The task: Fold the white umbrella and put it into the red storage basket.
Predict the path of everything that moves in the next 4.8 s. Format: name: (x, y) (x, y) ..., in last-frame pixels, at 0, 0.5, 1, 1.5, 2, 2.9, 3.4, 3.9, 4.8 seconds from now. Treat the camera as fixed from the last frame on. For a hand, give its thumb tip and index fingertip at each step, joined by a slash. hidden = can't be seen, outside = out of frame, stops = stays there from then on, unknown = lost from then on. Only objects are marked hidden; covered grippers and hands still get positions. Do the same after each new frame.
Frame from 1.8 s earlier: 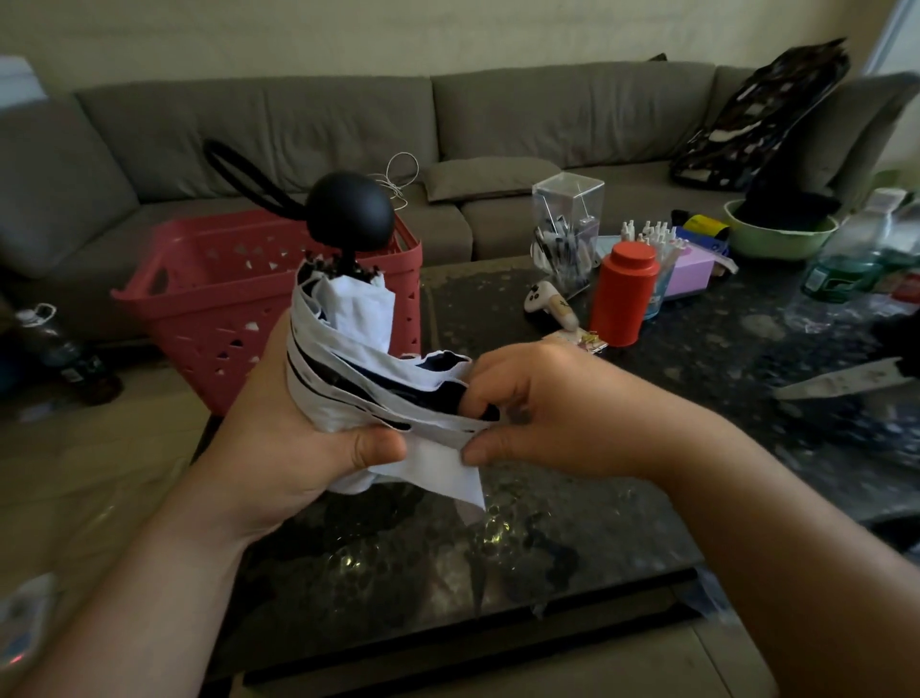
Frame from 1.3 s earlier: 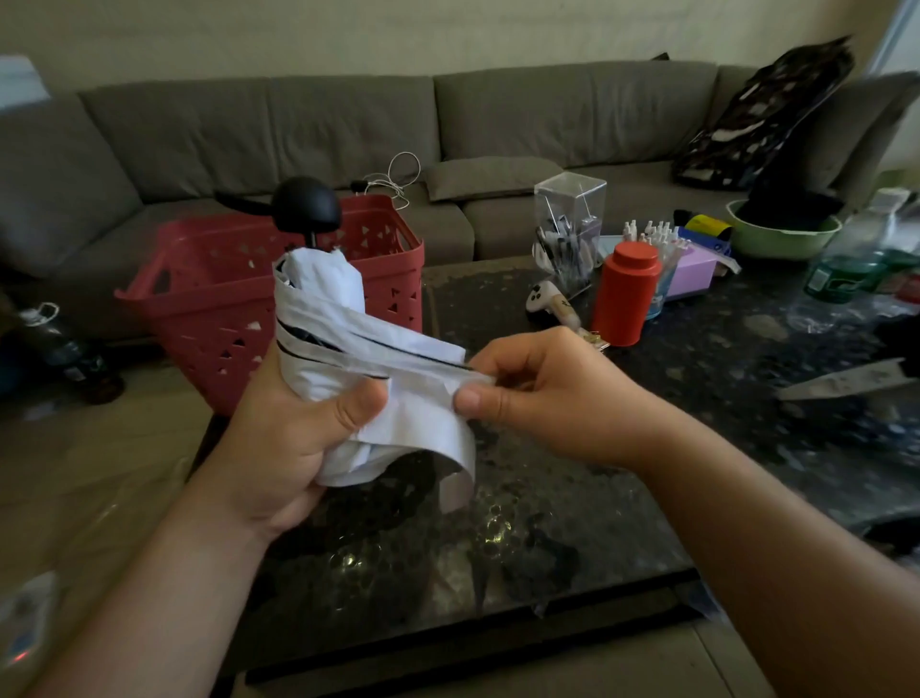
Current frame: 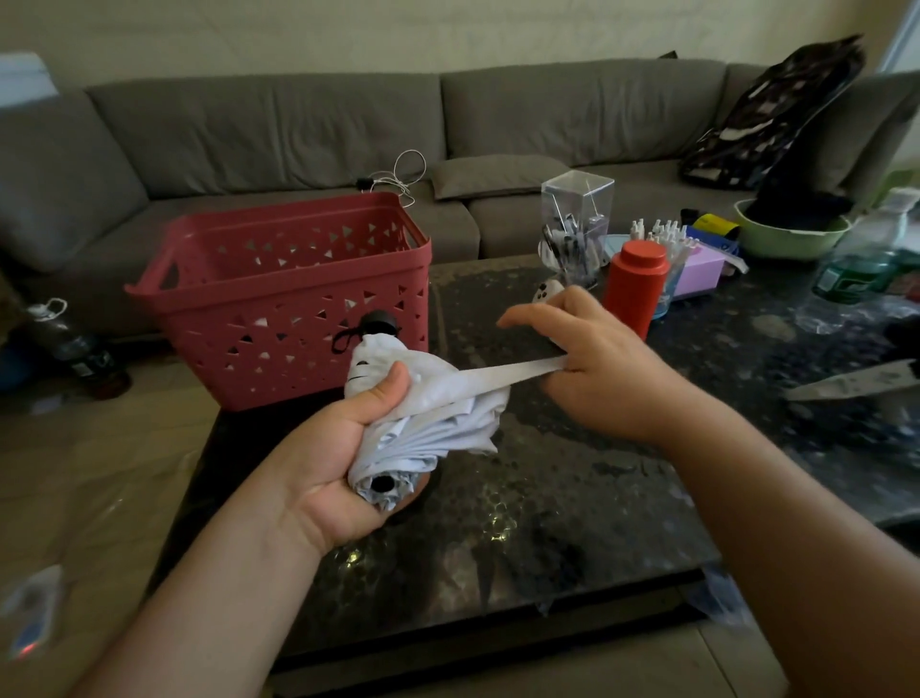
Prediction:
white folding umbrella: (398, 407) (380, 388) (367, 372) (364, 379) (391, 375) (427, 373) (435, 370) (415, 372) (402, 402)
left hand: (411, 368)/(447, 388) (385, 350)/(429, 367) (405, 351)/(387, 338) (394, 353)/(390, 355) (435, 373)/(421, 349) (468, 389)/(486, 369) (421, 363)/(440, 369) (476, 392)/(458, 368) (411, 354)/(437, 372)
right hand: (542, 377)/(492, 315) (429, 388)/(456, 374) (440, 392)/(440, 392) (464, 381)/(462, 404) (439, 405)/(450, 379) (446, 390)/(513, 408) (455, 383)/(505, 404) (441, 388)/(514, 397) (535, 290)/(537, 304)

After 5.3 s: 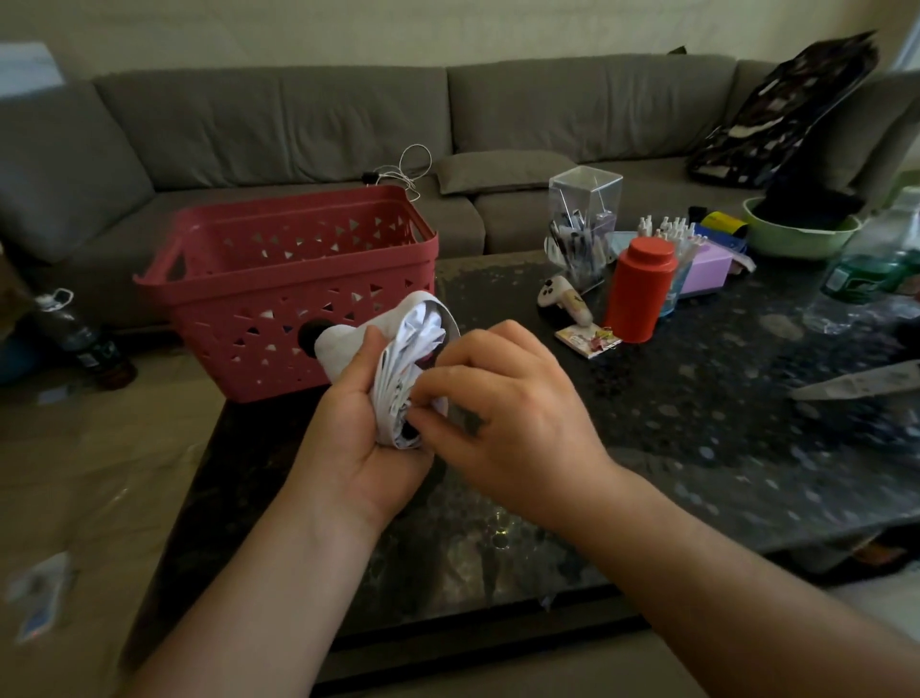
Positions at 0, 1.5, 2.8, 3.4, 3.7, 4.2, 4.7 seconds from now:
white folding umbrella: (382, 364) (385, 350) (421, 376) (412, 374) (411, 373) (447, 369) (451, 372)
left hand: (387, 322)/(448, 326) (424, 335)/(427, 320) (457, 368)/(471, 394) (439, 353)/(465, 370) (436, 373)/(473, 380) (488, 406)/(494, 365) (466, 361)/(481, 355)
right hand: (416, 407)/(420, 394) (454, 351)/(455, 341) (490, 361)/(497, 402) (495, 328)/(474, 357) (505, 402)/(520, 398) (484, 410)/(514, 426) (474, 406)/(493, 416)

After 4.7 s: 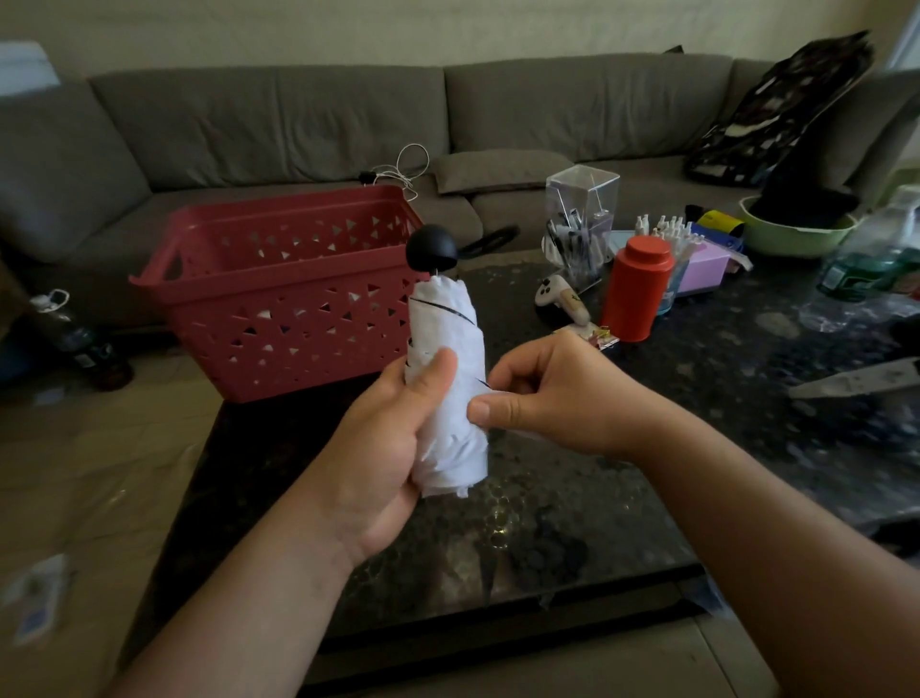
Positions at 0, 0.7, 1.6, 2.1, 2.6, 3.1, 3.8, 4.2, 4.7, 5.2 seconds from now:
white folding umbrella: (447, 371) (426, 368) (436, 372) (419, 385) (395, 361) (406, 360) (415, 338) (381, 337) (379, 330) (368, 328)
left hand: (462, 361)/(478, 354) (475, 397)/(476, 373) (456, 375)/(468, 379) (472, 407)/(460, 377) (448, 377)/(439, 342) (453, 409)/(480, 364) (455, 389)/(448, 342) (432, 348)/(440, 342) (423, 351)/(461, 351) (446, 344)/(464, 385)
right hand: (470, 406)/(489, 415) (474, 397)/(537, 426) (472, 389)/(541, 410) (465, 393)/(527, 417) (465, 362)/(516, 395) (477, 387)/(484, 402) (445, 392)/(478, 396) (434, 396)/(466, 399) (456, 365)/(465, 369) (461, 360)/(471, 362)

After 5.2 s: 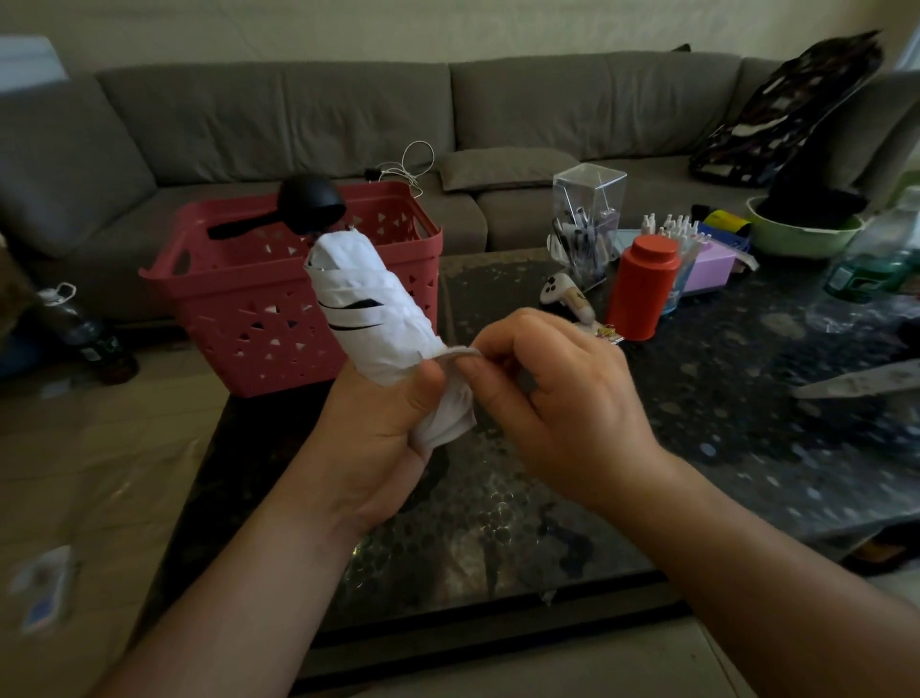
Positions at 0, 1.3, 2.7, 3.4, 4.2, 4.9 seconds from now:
white folding umbrella: (378, 321) (441, 352) (460, 345) (435, 357) (286, 192) hidden
left hand: (456, 338)/(471, 379) (455, 367)/(462, 348) (393, 342)/(398, 329) (351, 345)/(355, 335) (209, 203)/(209, 167) (231, 253)/(249, 236)
right hand: (470, 354)/(480, 357) (455, 379)/(458, 381) (487, 314)/(479, 310) (534, 306)/(501, 295) (348, 154)/(363, 174) (354, 242)/(345, 243)

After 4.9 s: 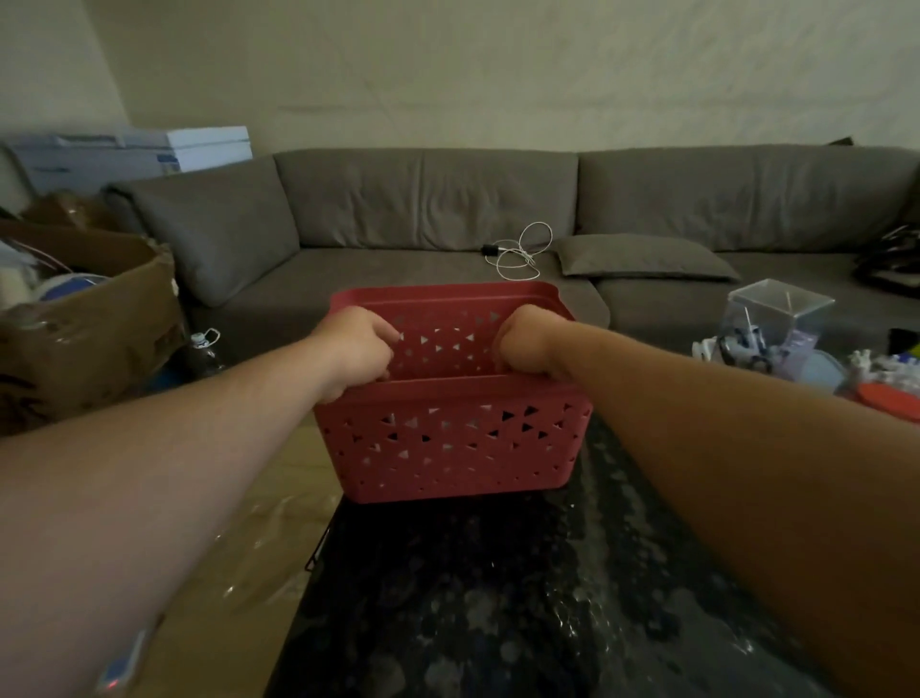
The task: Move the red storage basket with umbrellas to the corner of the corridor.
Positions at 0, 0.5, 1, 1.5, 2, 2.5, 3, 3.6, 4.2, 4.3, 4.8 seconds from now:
white folding umbrella: hidden hidden (450, 375) outside hidden hidden hidden hidden hidden hidden hidden
red plastic storage basket: (451, 393) (456, 391) (448, 336) outside hidden hidden hidden hidden hidden hidden hidden
left hand: (381, 357)/(404, 343) (331, 353)/(334, 371) (301, 324)/(296, 354) outside unknown
right hand: (505, 356)/(492, 353) (587, 362)/(571, 364) (575, 321)/(578, 315) outside unknown

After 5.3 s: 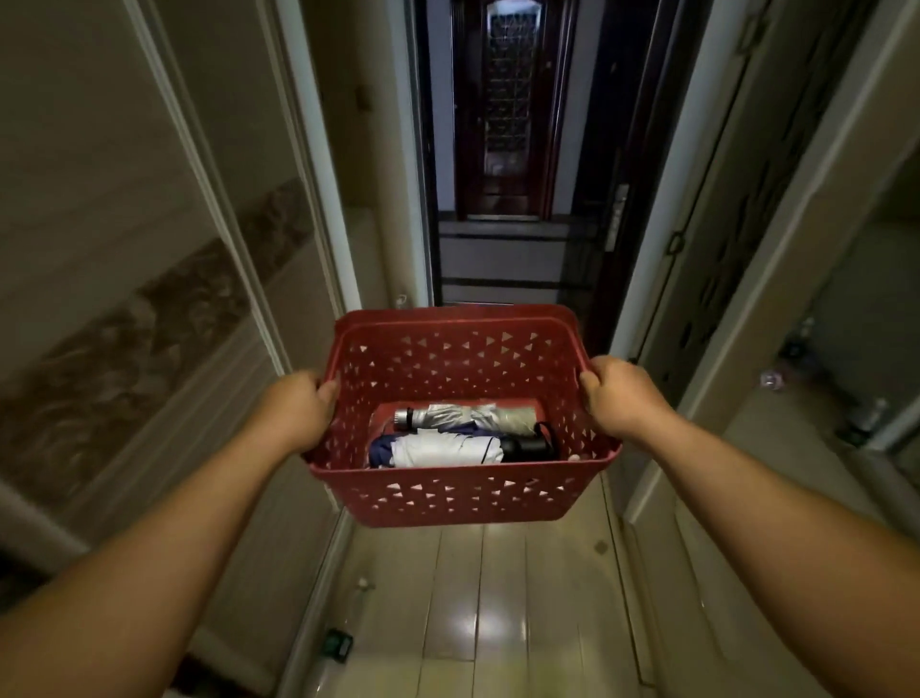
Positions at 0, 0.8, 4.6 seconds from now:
white folding umbrella: (456, 450) (443, 240) (329, 185)
red plastic storage basket: (460, 417) (444, 226) (336, 179)
left hand: (334, 381)/(326, 405) (377, 217)/(374, 231) (345, 184)/(333, 192)
right hand: (580, 364)/(576, 380) (493, 193)/(491, 200) (365, 180)/(365, 180)

